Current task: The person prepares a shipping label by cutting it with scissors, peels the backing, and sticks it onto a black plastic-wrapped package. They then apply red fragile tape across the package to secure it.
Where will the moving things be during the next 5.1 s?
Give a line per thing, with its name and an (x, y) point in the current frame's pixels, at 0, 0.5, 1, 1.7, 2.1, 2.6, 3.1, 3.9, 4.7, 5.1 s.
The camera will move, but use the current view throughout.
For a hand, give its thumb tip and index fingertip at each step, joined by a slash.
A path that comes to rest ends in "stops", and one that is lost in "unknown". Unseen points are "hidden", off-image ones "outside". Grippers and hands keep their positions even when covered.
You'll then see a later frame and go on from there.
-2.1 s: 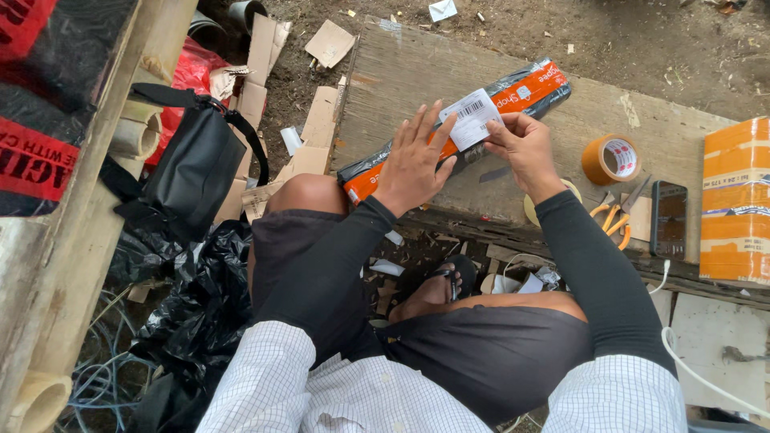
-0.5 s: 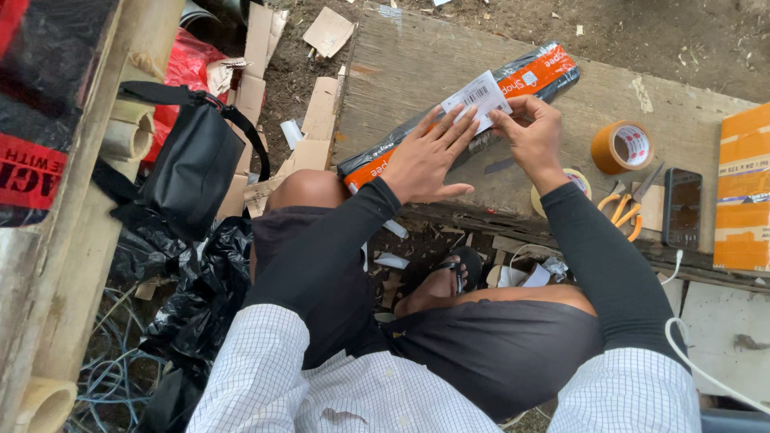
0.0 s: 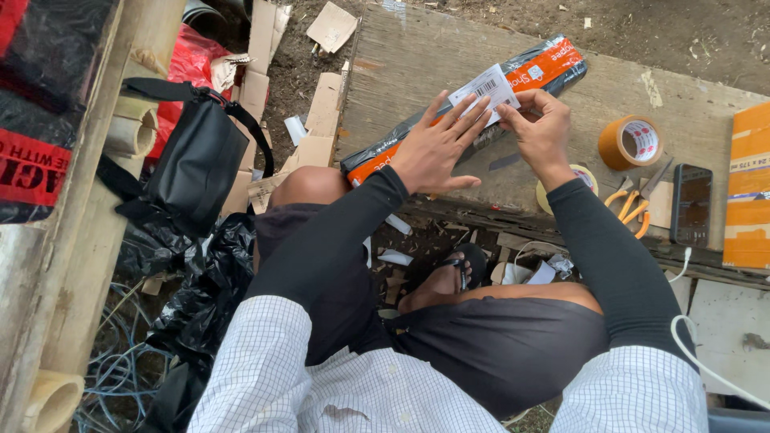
white barcode shipping label: (485, 96) (489, 96) (487, 97) (485, 101) (480, 95) (482, 89) (487, 103) (487, 110) (491, 115) (491, 116)
left hand: (479, 185)/(485, 110) (477, 184)/(487, 115) (474, 182)/(488, 118) (474, 180)/(486, 119) (483, 155)/(487, 105) (486, 150)/(485, 96) (463, 83)/(458, 82) (484, 88)/(484, 85) (492, 97)/(493, 96) (493, 99)/(494, 97)
right hand: (500, 106)/(506, 102) (507, 106)/(512, 101) (511, 104)/(514, 101) (505, 107)/(540, 83) (499, 137)/(495, 104) (501, 131)/(495, 92) (528, 132)/(527, 81) (530, 118)/(523, 85) (527, 116)/(514, 85) (525, 117)/(513, 85)

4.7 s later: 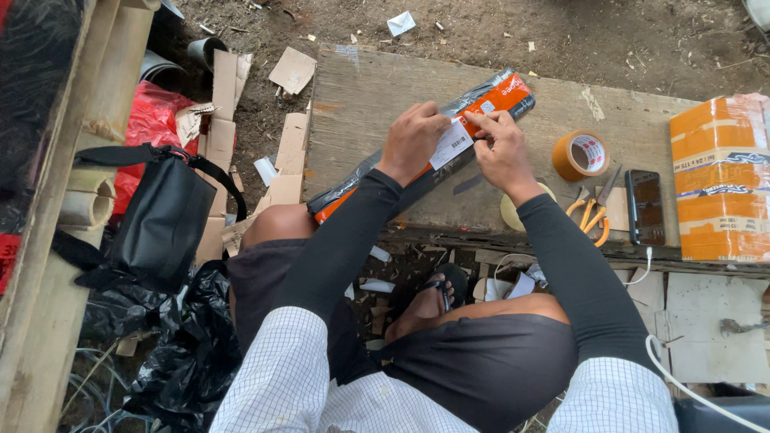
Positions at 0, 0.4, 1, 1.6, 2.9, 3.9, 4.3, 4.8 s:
long black plastic-wrapped package with orange tape: (426, 147) (426, 147) (426, 147) (425, 148) (421, 150) (423, 117) (420, 115) (417, 116)
white barcode shipping label: (449, 142) (449, 143) (446, 139) (442, 136) (430, 136) (434, 103) stops
left hand: (447, 126)/(448, 125) (448, 128)/(449, 126) (443, 119)/(445, 114) (441, 110)/(440, 109) (369, 236)/(337, 166) (330, 171)/(320, 104) (330, 171)/(319, 115) (331, 168)/(311, 117)
right hand: (482, 140)/(466, 113) (481, 141)/(466, 113) (479, 142)/(463, 113) (478, 149)/(453, 119) (440, 151)/(446, 106) (508, 210)/(529, 155) (503, 199)/(534, 153) (512, 197)/(521, 159)

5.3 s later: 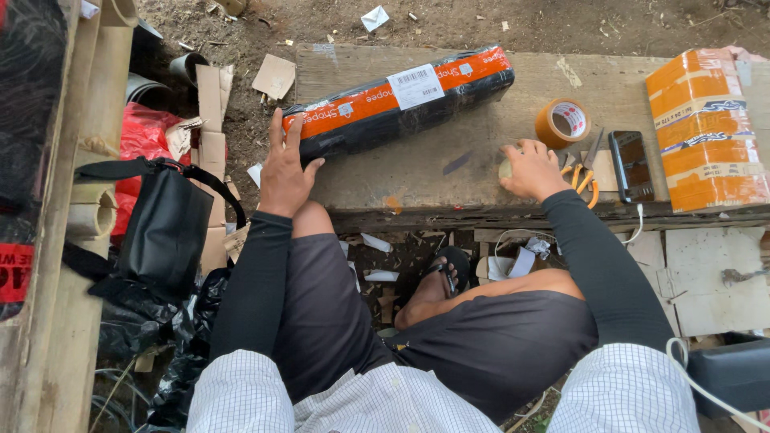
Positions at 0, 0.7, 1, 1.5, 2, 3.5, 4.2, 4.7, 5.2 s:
long black plastic-wrapped package with orange tape: (398, 102) (397, 104) (397, 104) (397, 104) (399, 101) (394, 107) (395, 87) stops
white barcode shipping label: (415, 87) (414, 87) (414, 87) (414, 87) (414, 87) (414, 103) (406, 79) stops
left hand: (322, 162)/(297, 114) (252, 300)/(275, 300) (251, 313)/(270, 314) (255, 318)/(268, 323) (247, 300)/(240, 309) (383, 177)/(339, 123) (363, 170)/(329, 102) stops
right hand: (503, 182)/(504, 148) (470, 157)/(472, 139) (455, 169)/(458, 165) (430, 162)/(443, 111) (411, 153)/(417, 101) (405, 133)/(413, 90) (424, 171)/(421, 148) stops

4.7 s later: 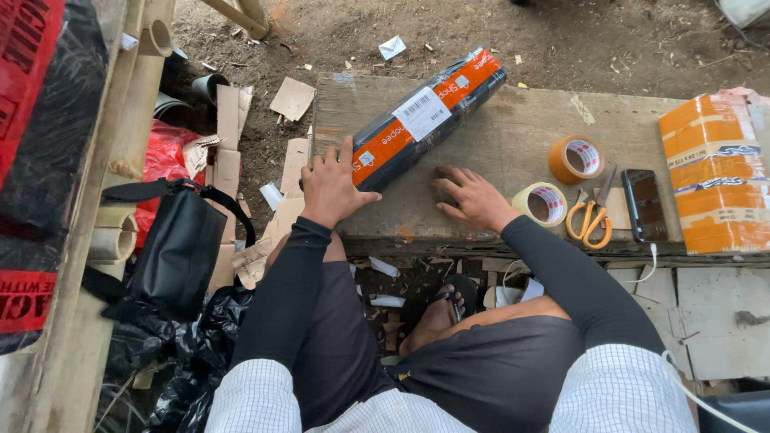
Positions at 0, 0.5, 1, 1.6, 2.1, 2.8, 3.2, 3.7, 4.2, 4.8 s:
long black plastic-wrapped package with orange tape: (416, 125) (419, 125) (420, 126) (420, 127) (419, 130) (415, 144) (399, 138) (409, 142) stops
white barcode shipping label: (422, 113) (424, 116) (424, 116) (424, 117) (425, 119) (424, 132) (432, 128) (429, 136) stops
red fragile tape roll: hidden hidden hidden hidden hidden outside outside outside (285, 321) (437, 202)
left hand: (379, 200)/(345, 136) (377, 202)/(347, 135) (378, 204)/(348, 136) (378, 204)/(348, 136) (370, 200)/(349, 130) (324, 202)/(316, 201) (199, 327)/(187, 316) outside (290, 386)/(288, 385) (402, 212)/(396, 175)
right hand: (440, 205)/(435, 183) (440, 206)/(435, 182) (440, 205)/(434, 181) (441, 206)/(434, 182) (442, 205)/(437, 182) (441, 179)/(447, 130) (444, 171)/(445, 139) (412, 179)/(403, 154) (412, 337)/(351, 247) (452, 232)/(443, 198)

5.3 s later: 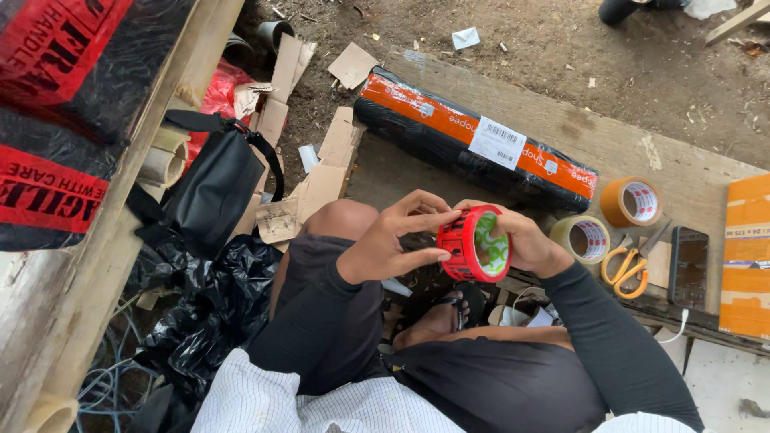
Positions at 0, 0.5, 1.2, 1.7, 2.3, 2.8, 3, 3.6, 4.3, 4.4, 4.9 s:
white barcode shipping label: (497, 142) (497, 142) (497, 142) (497, 142) (481, 146) (475, 150) (510, 136) (486, 159) (499, 147) stops
red fragile tape roll: (476, 243) (455, 228) (428, 224) (450, 220) (417, 86) (414, 97) (417, 99) (418, 109) (617, 212) stops
left hand: (445, 259)/(458, 218) (424, 212)/(425, 206) (400, 194)/(388, 196) (379, 161)/(369, 171) (360, 63)/(354, 78) (361, 64)/(347, 63) (378, 63)/(390, 67) (375, 77)/(376, 80) (367, 74)/(367, 80) stops
right hand: (486, 224)/(454, 214) (478, 212)/(461, 186) (431, 266)/(436, 228) (440, 251)/(452, 217) (418, 56)/(428, 79) (412, 73)/(420, 88) (413, 74)/(426, 91) (410, 136)/(433, 110) (630, 197)/(631, 214) (631, 195)/(629, 208) (629, 191)/(630, 204)

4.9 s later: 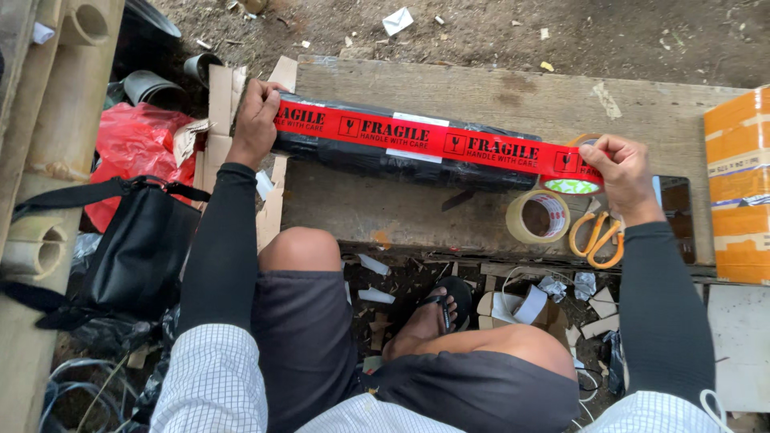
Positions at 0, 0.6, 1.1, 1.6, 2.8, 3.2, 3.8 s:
long black plastic-wrapped package with orange tape: (405, 143) (368, 131) (366, 130) (370, 131) (429, 178) (352, 250) (294, 315)
white barcode shipping label: (417, 136) (379, 124) (378, 122) (382, 122) hidden hidden hidden
red fragile tape roll: (574, 170) (536, 147) (522, 154) (521, 153) hidden outside (518, 18)
left hand: (275, 90)/(275, 97) (235, 89)/(241, 92) (237, 85)/(229, 74) (371, 122)/(320, 71) (562, 177)/outside (385, 157)/outside (362, 224)/outside
right hand: (586, 148)/(590, 161) (550, 126)/(554, 137) (539, 130)/(540, 139) (538, 128)/(536, 136) unknown

